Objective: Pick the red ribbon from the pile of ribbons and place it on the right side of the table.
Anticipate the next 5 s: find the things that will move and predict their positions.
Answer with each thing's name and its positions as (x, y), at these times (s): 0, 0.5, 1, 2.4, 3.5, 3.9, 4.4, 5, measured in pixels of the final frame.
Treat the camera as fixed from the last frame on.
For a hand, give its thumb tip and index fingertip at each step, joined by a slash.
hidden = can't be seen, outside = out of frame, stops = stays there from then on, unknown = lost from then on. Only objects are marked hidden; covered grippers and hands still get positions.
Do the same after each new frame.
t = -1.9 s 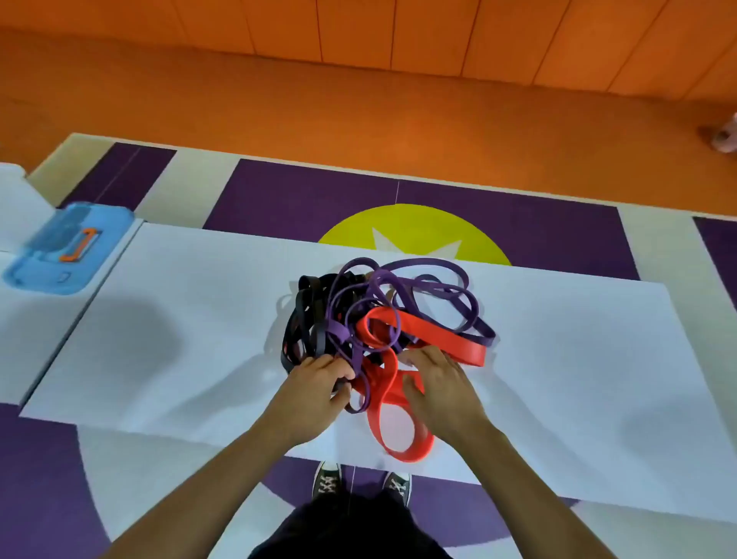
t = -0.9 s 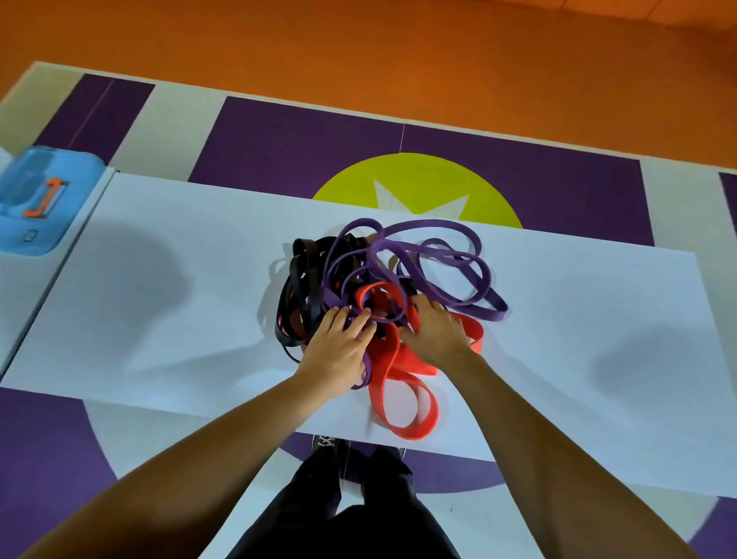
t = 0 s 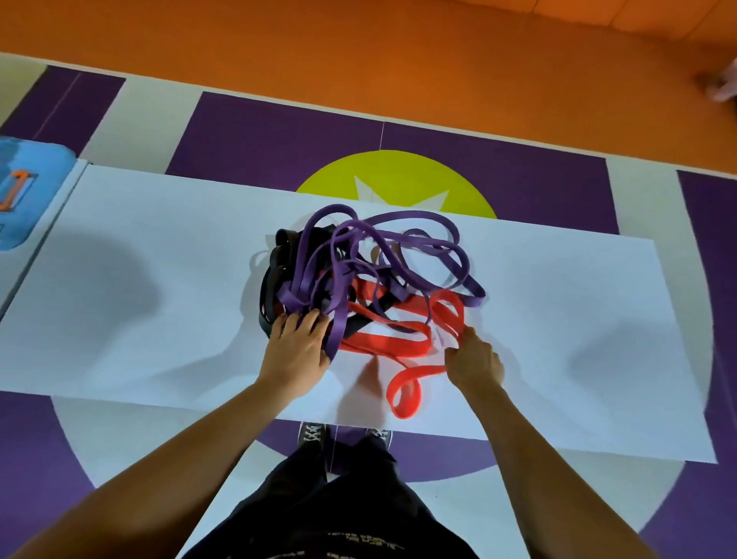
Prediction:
red ribbon: (415, 340) (408, 345) (437, 275) (400, 271) (458, 245) (406, 289) (408, 298) (405, 318)
purple ribbon: (328, 271) (322, 274) (316, 263) (268, 266) stops
left hand: (313, 363)/(318, 326) (303, 372)/(302, 348) (355, 331)/(362, 292) (465, 205)/(461, 218) (301, 256)/(300, 227) (351, 256)/(343, 238) (429, 239)/(392, 198) (399, 262)/(413, 241)
right hand: (452, 346)/(458, 331) (429, 366)/(434, 333) (455, 249)/(443, 226) (412, 290)/(416, 241) (572, 119)/(566, 125) (462, 192)/(454, 192) (430, 242)/(406, 233) (369, 325)/(404, 272)

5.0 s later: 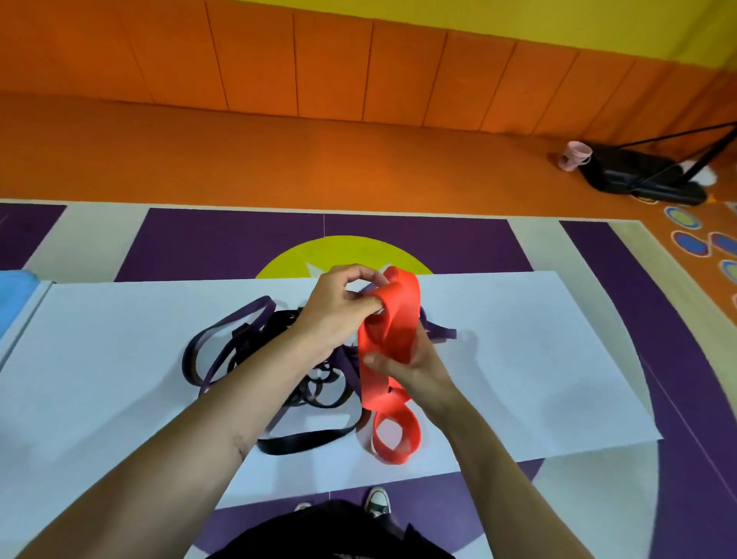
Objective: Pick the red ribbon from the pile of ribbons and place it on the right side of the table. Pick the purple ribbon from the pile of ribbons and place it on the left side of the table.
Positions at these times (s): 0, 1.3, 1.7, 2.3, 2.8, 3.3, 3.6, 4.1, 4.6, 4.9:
red ribbon: (389, 352) (710, 274) (615, 328) (579, 368) (581, 368) (538, 365) stops
purple ribbon: (236, 340) (236, 340) (236, 340) (236, 340) (236, 340) (236, 340) (236, 340) (265, 355) (290, 345) (295, 334)
left hand: (378, 304)/(386, 287) (508, 362)/(512, 354) (507, 363)/(507, 359) (473, 377)/(476, 371) (440, 382)/(442, 377) (324, 399)/(326, 383) (260, 384)/(256, 345) (241, 351)/(235, 349) (267, 328)/(272, 311) (285, 295)/(287, 279)
right hand: (363, 360)/(381, 315) (681, 267)/(688, 243) (601, 329)/(601, 312) (518, 368)/(540, 339) (518, 370)/(526, 350) (402, 370)/(400, 348) (353, 369)/(350, 349) (340, 377)/(338, 354) (289, 367)/(307, 298) (292, 365)/(281, 332)

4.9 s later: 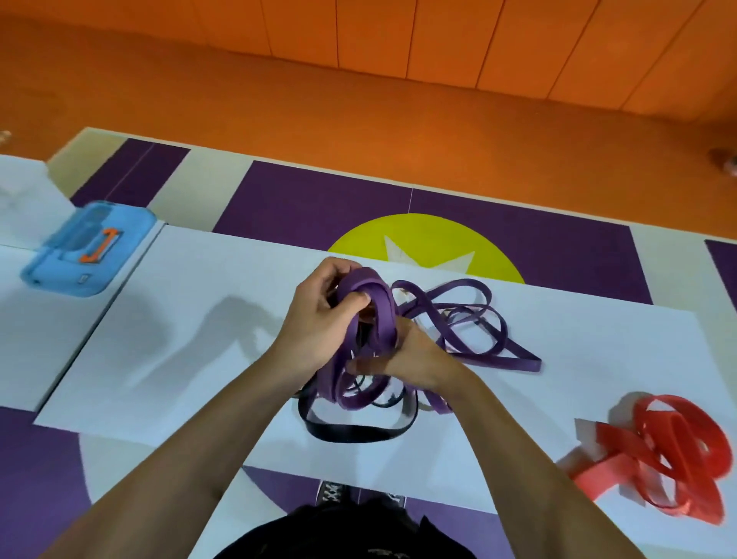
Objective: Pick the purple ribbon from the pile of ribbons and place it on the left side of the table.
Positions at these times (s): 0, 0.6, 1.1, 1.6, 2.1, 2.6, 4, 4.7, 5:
purple ribbon: (363, 328) (317, 295) (331, 270) (359, 290) (296, 287) (196, 230) (232, 387) (206, 335) (152, 278)
purple ribbon: (461, 325) (461, 325) (461, 325) (461, 325) (461, 325) (443, 317) (427, 319) stops
left hand: (360, 297)/(366, 280) (291, 253)/(293, 236) (311, 285)/(300, 270) (371, 322)/(360, 289) (305, 255)/(286, 241) (197, 221)/(163, 184) (232, 404)/(227, 388) (175, 319)/(166, 323) (125, 289)/(109, 290)
right hand: (353, 371)/(349, 331) (413, 379)/(403, 380) (435, 203)/(403, 220) (371, 215)/(343, 217) (363, 310)/(355, 292) (375, 335)/(377, 337) (409, 369)/(417, 352) (397, 362)/(407, 341) (406, 358)/(412, 342)

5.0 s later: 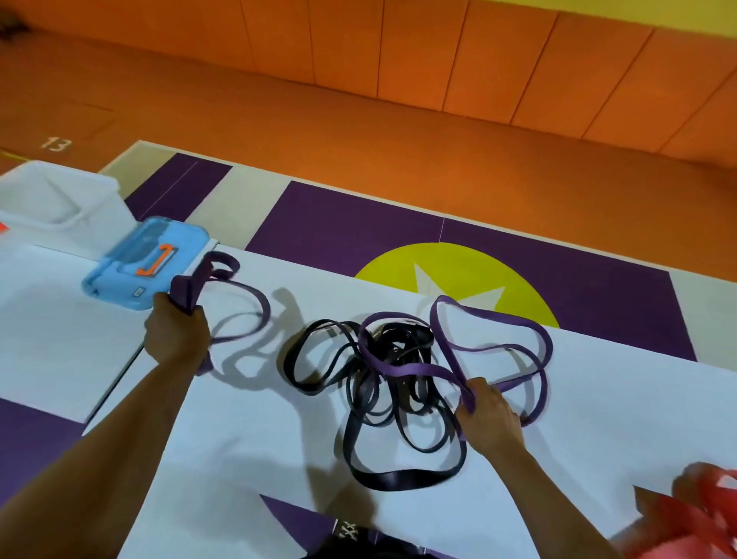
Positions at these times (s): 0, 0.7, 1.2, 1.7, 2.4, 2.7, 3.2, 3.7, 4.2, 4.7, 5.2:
purple ribbon: (211, 300) (239, 322) (242, 335) stops
purple ribbon: (472, 360) (478, 349) (509, 347) (520, 356) (536, 337) (522, 344) (511, 350) (566, 320) (546, 317) (476, 267) (367, 289)
left hand: (191, 313)/(176, 312) (263, 338)/(231, 311) (454, 379)/(459, 344) (465, 377)/(474, 351) (466, 306)/(472, 294) (497, 363)/(502, 354) (479, 383)/(487, 350) (562, 374)/(536, 303) (518, 314)/(517, 311) (479, 267)/(482, 269) (365, 294)/(366, 300)
right hand: (462, 406)/(467, 389) (473, 395)/(478, 381) (535, 395)/(529, 377) (580, 412)/(572, 397) (537, 364)/(532, 351) (525, 380)/(537, 347) (542, 368)/(541, 370) (557, 312)/(562, 314) (524, 324)/(533, 275) (472, 348)/(482, 298) (425, 300)/(417, 288)

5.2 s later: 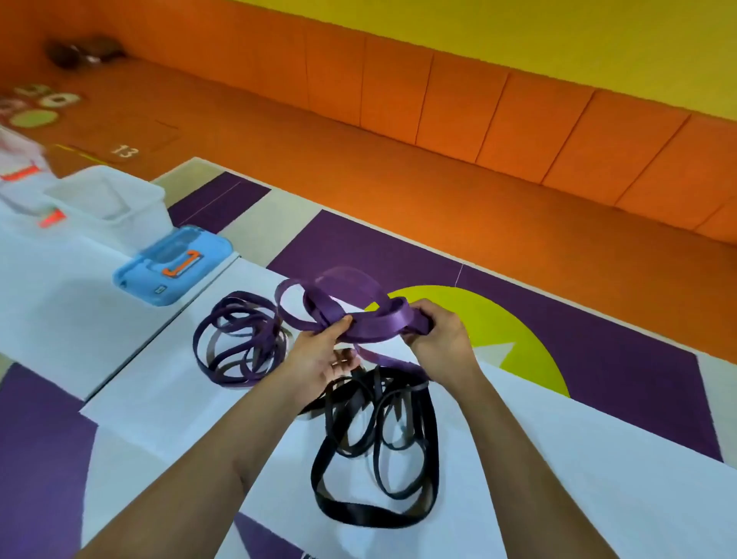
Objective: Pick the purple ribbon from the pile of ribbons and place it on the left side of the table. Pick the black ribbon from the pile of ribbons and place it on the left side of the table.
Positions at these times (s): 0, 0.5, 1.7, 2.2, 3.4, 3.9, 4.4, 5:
purple ribbon: (355, 317) (177, 304) (207, 340) (241, 344) stops
black ribbon: (368, 409) (368, 409) (368, 409) (368, 409) (392, 413) (408, 399) (435, 340) (427, 412)
black ribbon: (378, 461) (378, 461) (378, 461) (378, 461) (437, 463) outside stops
left hand: (353, 321)/(353, 327) (190, 314)/(216, 324) (222, 397)/(209, 369) (310, 415)/(306, 390) (344, 391)/(348, 380) (426, 341)/(417, 341) (474, 252)/(477, 255) (441, 403)/(420, 404)
right hand: (408, 336)/(401, 324) (238, 274)/(220, 272) (240, 325)/(229, 308) (401, 405)/(413, 386) (512, 468)/(506, 448) (450, 406)/(472, 350) (407, 374)/(413, 387) (467, 371)/(455, 345)

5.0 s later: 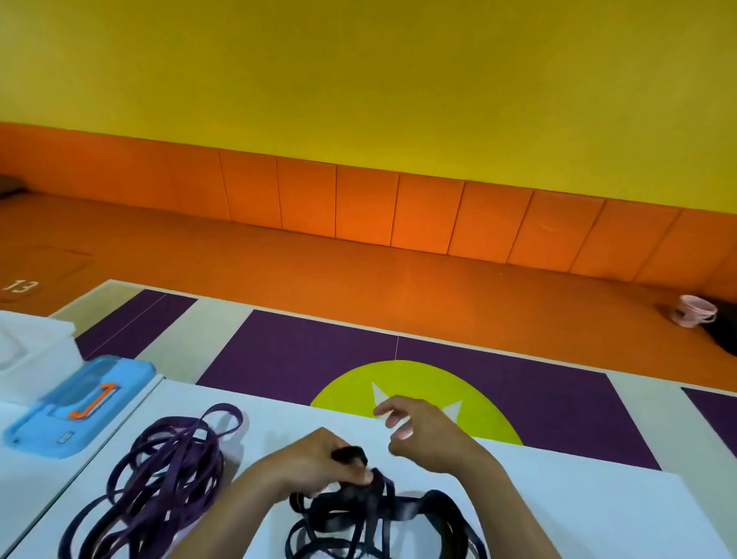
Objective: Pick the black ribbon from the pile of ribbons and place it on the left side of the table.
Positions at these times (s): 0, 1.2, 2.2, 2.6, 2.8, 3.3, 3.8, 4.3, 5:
black ribbon: (359, 490) (356, 483) (348, 401) (346, 357) (324, 332) (351, 414) (365, 379) (279, 317) (213, 551)
left hand: (370, 477)/(352, 484) (367, 450)/(350, 462) (369, 355)/(376, 369) (355, 295)/(365, 313) (314, 265)/(322, 279) (320, 379)/(315, 389) (391, 414)/(381, 424) (300, 315)/(310, 328) (241, 524)/(239, 537)
right hand: (389, 439)/(375, 417) (404, 362)/(417, 348) (371, 412)/(363, 404) (319, 520)/(322, 493) (342, 510)/(357, 513) (410, 399)/(404, 408) (359, 356)/(345, 349) (352, 497)/(362, 460) (414, 546)/(410, 535)

